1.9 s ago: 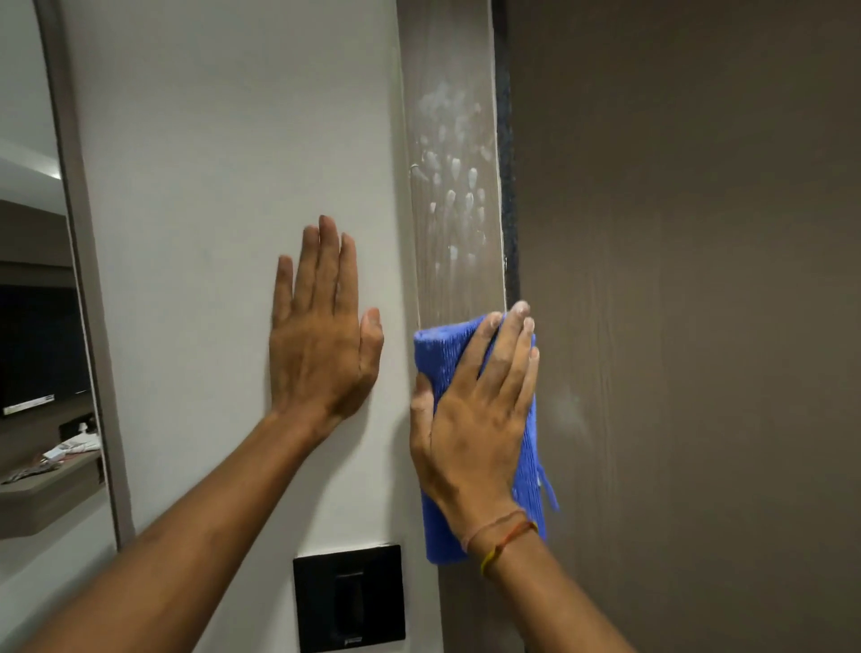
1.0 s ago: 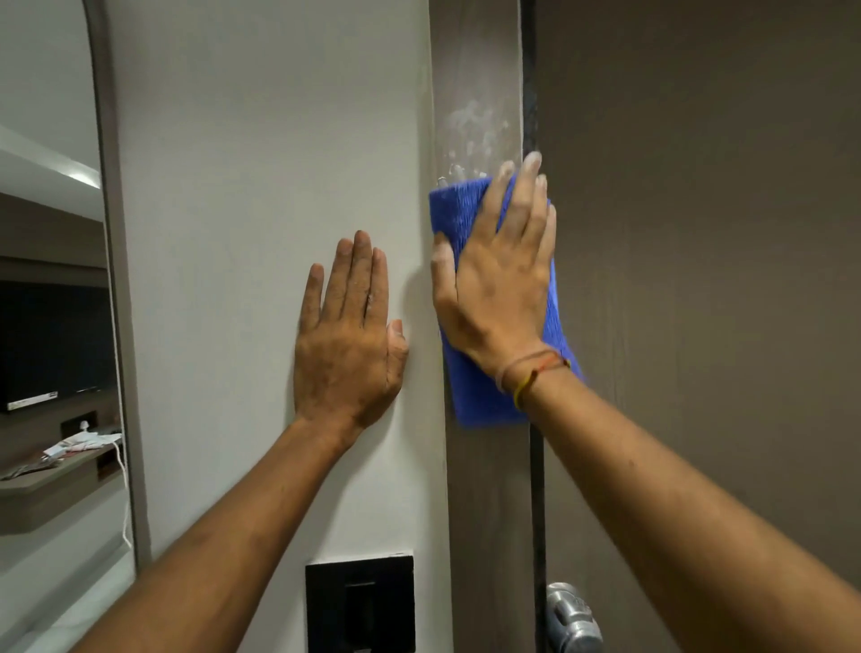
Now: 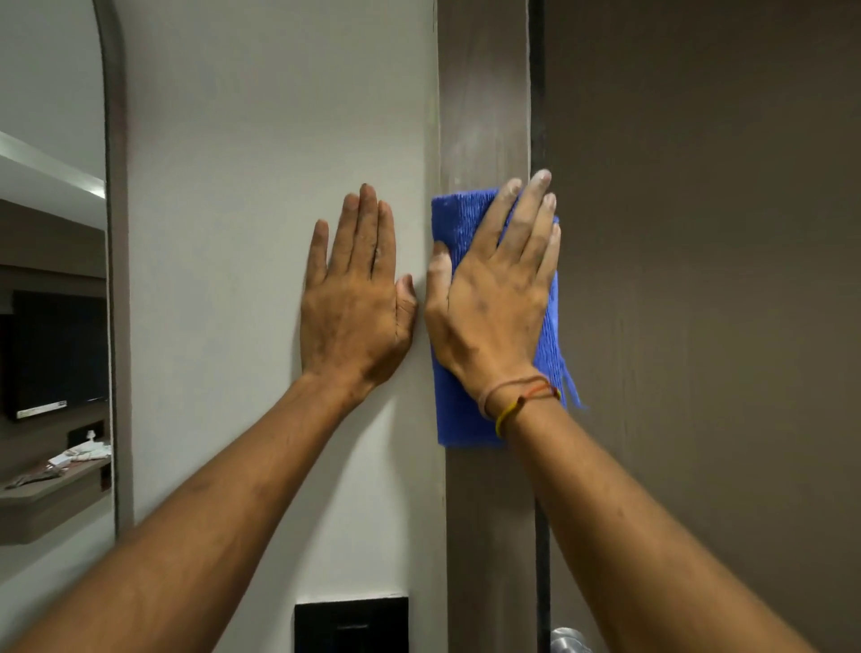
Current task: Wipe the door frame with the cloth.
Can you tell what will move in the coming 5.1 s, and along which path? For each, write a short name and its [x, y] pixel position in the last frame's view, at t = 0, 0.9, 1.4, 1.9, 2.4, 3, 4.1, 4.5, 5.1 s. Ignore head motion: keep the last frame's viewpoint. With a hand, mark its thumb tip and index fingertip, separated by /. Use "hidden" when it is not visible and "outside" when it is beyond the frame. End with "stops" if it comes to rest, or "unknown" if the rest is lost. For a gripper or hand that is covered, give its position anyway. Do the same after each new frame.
blue cloth: [498, 316] [507, 336] [499, 397] [500, 465] [493, 290] [492, 228] [503, 324] [500, 377] [501, 370]
right hand: [446, 245]/[523, 185] [453, 268]/[518, 200] [446, 330]/[513, 270] [445, 386]/[512, 322] [442, 216]/[511, 151] [439, 152]/[502, 83] [447, 259]/[506, 190] [443, 315]/[498, 248] [443, 305]/[497, 236]

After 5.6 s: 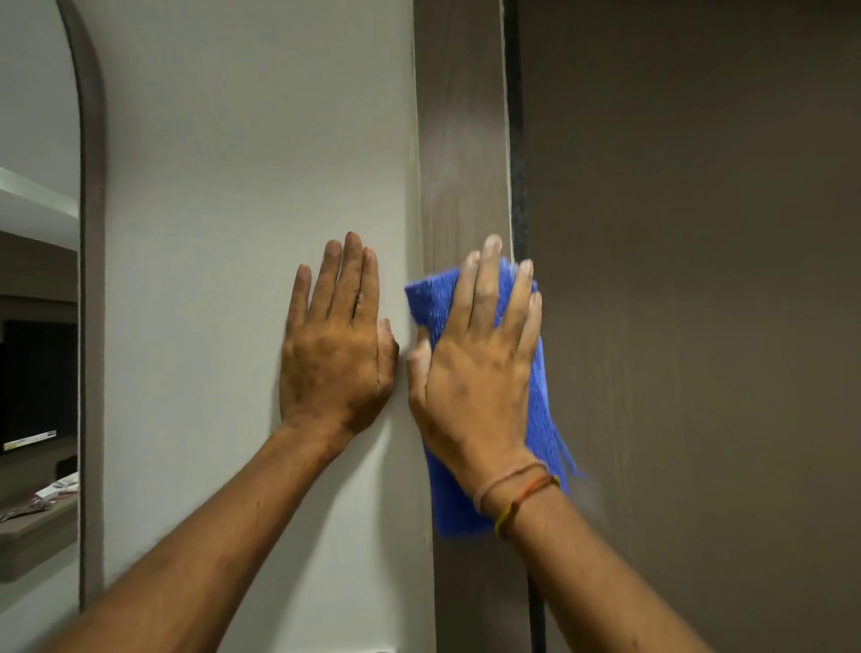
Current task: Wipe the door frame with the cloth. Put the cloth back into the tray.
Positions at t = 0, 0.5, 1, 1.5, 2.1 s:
blue cloth: [482, 399] [550, 553] hidden hidden hidden
left hand: [382, 321]/[361, 254] [560, 508]/[571, 493] unknown
right hand: [425, 336]/[478, 262] [571, 414]/[549, 392] outside unknown

